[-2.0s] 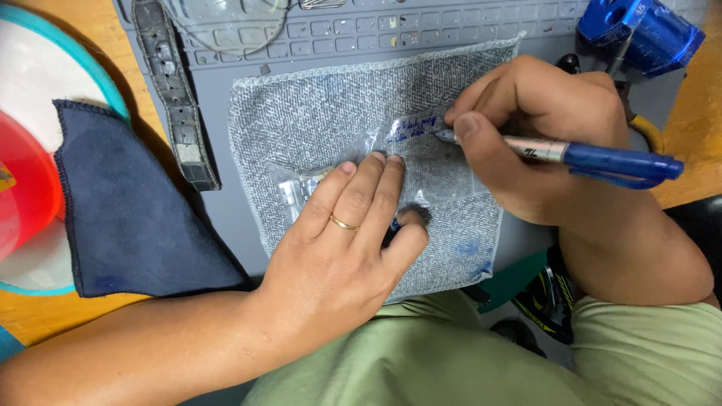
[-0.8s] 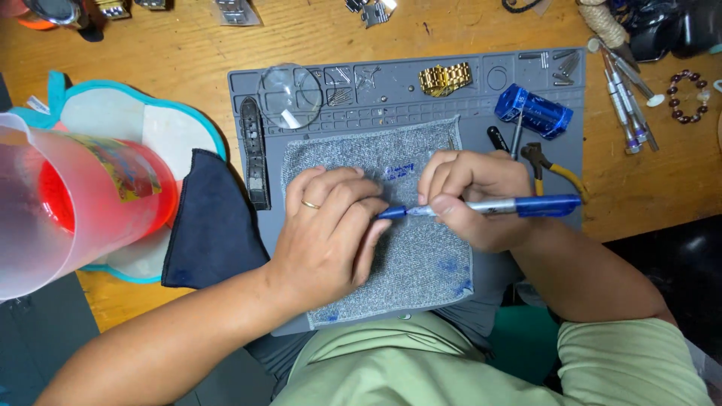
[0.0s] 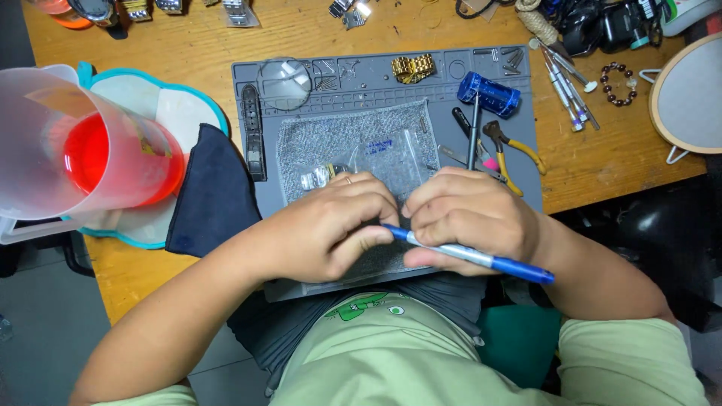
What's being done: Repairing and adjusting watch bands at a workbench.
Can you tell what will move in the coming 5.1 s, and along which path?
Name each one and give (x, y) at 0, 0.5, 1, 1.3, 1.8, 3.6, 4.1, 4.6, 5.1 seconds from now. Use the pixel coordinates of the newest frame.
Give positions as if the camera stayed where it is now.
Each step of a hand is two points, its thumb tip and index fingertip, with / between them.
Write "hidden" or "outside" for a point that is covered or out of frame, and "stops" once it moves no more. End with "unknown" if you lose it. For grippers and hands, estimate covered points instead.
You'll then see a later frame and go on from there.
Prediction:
blue and silver marker pen: (468, 254) (552, 89) (517, 79) stops
small blue marker cap: (396, 232) (565, 48) (528, 55) stops
clear plastic bag with a watch inside: (372, 164) (374, 157) (369, 154) (361, 104) (322, 142) hidden hidden (287, 11) (287, 11)
gold metal watch: (413, 68) (413, 68) (413, 68) (413, 68) (413, 68) (413, 68) (413, 68) (413, 68) (384, 101)
left hand: (394, 230)/(384, 224) (339, 204)/(329, 137) (339, 182)/(319, 156) (331, 163)/(308, 130) (338, 192)/(312, 77) (308, 122)/(295, 111) (315, 132)/(308, 121) (327, 140)/(318, 132) (349, 161)/(334, 104)
right hand: (403, 252)/(420, 237) (559, 86)/(552, 62) (439, 130)/(437, 90) (435, 93)/(432, 40) (359, 124)/(337, 118) unknown

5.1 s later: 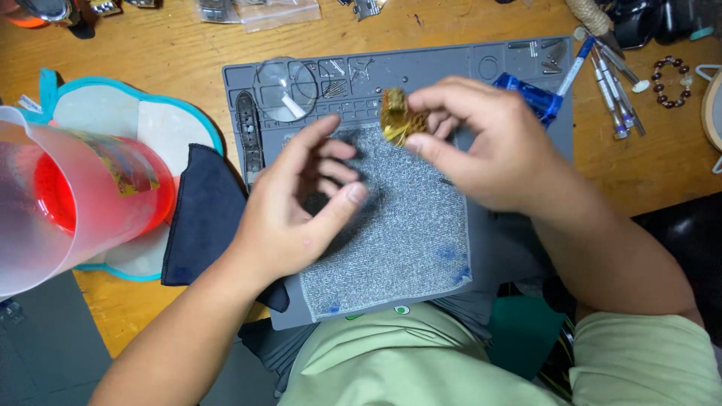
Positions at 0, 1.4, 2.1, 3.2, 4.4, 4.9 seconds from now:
gold metal watch: (400, 117) (358, 158) (364, 164) (341, 162) (348, 161) (330, 136)
yellow rubber band: (395, 133) (357, 172) (367, 176) (360, 180) (356, 145) (355, 149)
left hand: (357, 194)/(340, 124) (370, 186)/(353, 143) (368, 194)/(369, 154) (323, 143)/(367, 148) (334, 169)/(359, 138) (320, 149)/(340, 121)
right hand: (416, 137)/(407, 103) (377, 168)/(374, 163) (390, 180)/(391, 173) (381, 190)/(382, 188) (357, 186)/(371, 181) (363, 164)/(375, 161)

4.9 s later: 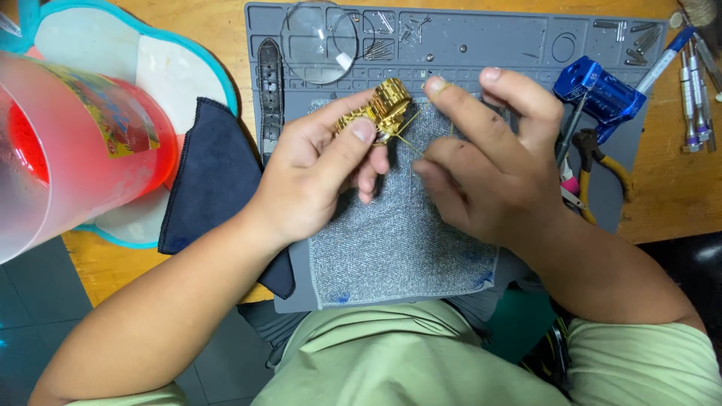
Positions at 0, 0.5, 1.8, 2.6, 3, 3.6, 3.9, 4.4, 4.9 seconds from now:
gold metal watch: (378, 113) (390, 128) (401, 148) (413, 168) (408, 189) (398, 168) (391, 174) (400, 165) (395, 149)
yellow rubber band: (406, 133) (411, 148) (409, 165) (427, 179) (424, 175) (414, 158) (408, 168) (412, 185) (418, 174)
left hand: (365, 130)/(391, 93) (382, 152)/(404, 107) (398, 178)/(399, 111) (402, 185)/(408, 136) (402, 203)/(417, 188) (392, 186)/(401, 143) (397, 190)/(403, 146) (393, 182)/(388, 131) (393, 175)/(402, 136)
right hand: (413, 153)/(429, 152) (423, 155)/(421, 139) (422, 182)/(424, 174) (456, 184)/(452, 188) (441, 178)/(441, 181) (423, 186)/(422, 189) (427, 204)/(427, 206) (418, 211)/(425, 210) (424, 195)/(430, 193)

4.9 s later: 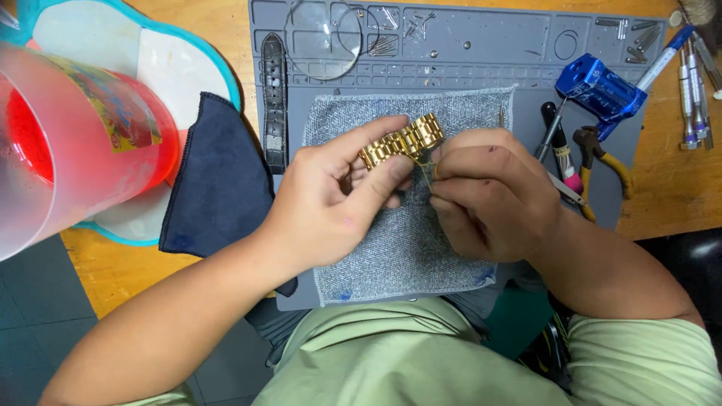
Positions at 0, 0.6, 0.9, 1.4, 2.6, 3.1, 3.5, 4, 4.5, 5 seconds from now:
gold metal watch: (402, 142) (404, 141) (405, 142) (415, 159) (436, 196) (429, 193) (429, 207) (426, 207) (443, 219) (419, 226)
yellow rubber band: (425, 169) (448, 153) (435, 154) (434, 184) (514, 101) (667, 69) (604, 23) outside hidden hidden
left hand: (399, 170)/(409, 129) (392, 163)/(411, 124) (393, 161)/(415, 128) (408, 182)/(421, 138) (424, 212)/(447, 160) (417, 188)/(429, 199) (419, 202)/(428, 213) (413, 206)/(425, 204) (435, 223)/(432, 213) (414, 239)/(414, 220)
right hand: (432, 191)/(438, 189) (432, 167)/(433, 141) (438, 169)/(441, 160) (447, 214)/(445, 214) (503, 119)/(513, 108) (624, 52)/(639, 36) outside outside (663, 266)/(676, 245) (636, 262)/(640, 240)

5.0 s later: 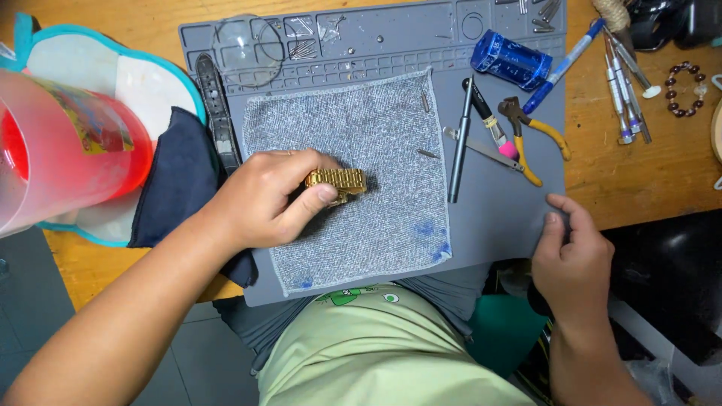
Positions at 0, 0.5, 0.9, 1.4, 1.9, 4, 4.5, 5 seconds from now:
gold metal watch: (337, 184) (342, 155) (307, 141) (313, 147) (314, 143) hidden hidden hidden
translucent plastic pitcher of red drink: (63, 147) (63, 147) (63, 147) outside (84, 137) hidden hidden (342, 262)
left hand: (333, 193)/(334, 180) (334, 159)/(336, 160) (289, 143)/(316, 138) (299, 149)/(317, 156) (290, 145)/(314, 150) (301, 10)/(311, 9) (298, 14)/(306, 11) (341, 47)/(344, 45)
right hand: (554, 219)/(554, 200) (552, 195)/(583, 147) outside outside (120, 359)/(128, 345) unknown

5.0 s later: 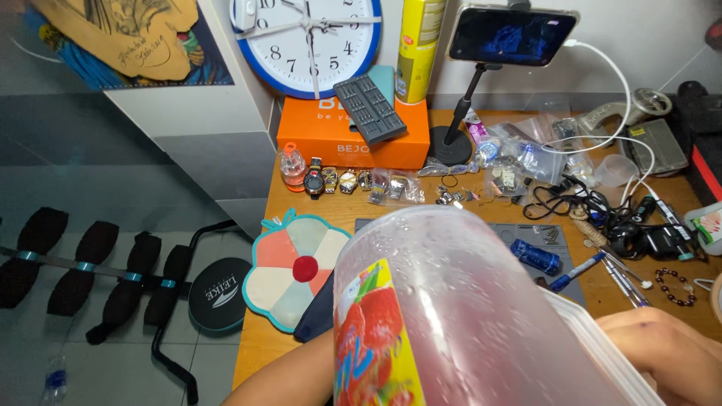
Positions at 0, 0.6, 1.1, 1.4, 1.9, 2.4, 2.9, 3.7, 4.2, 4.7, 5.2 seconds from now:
gold metal watch: hidden hidden (410, 290) (421, 297) (442, 311) (433, 279) (433, 271) (433, 274) (427, 270) (429, 269) (426, 284)
translucent plastic pitcher of red drink: (451, 316) (310, 272) (268, 239) (270, 248) stops
dark navy cloth: (318, 312) (318, 312) (318, 312) (311, 291) (480, 239) (602, 245) (549, 246) stops
left hand: (435, 243)/(433, 244) (429, 278)/(428, 287) (414, 291)/(419, 290) (418, 305)/(420, 303) (441, 317)/(442, 305) (422, 267)/(432, 281) (425, 292)/(425, 287) (415, 278)/(429, 263) (407, 267)/(420, 259) (410, 272)/(419, 259) (418, 299)/(426, 270)
right hand: (601, 400)/(572, 355) (364, 267)/(357, 279) (310, 240)/(311, 240) (330, 273)/(334, 259) (539, 244)/(525, 231) (586, 267)/(597, 232) (451, 278)/(443, 263) (449, 274)/(441, 260) (451, 274)/(443, 259) (458, 267)/(447, 256) (434, 304)/(433, 275)

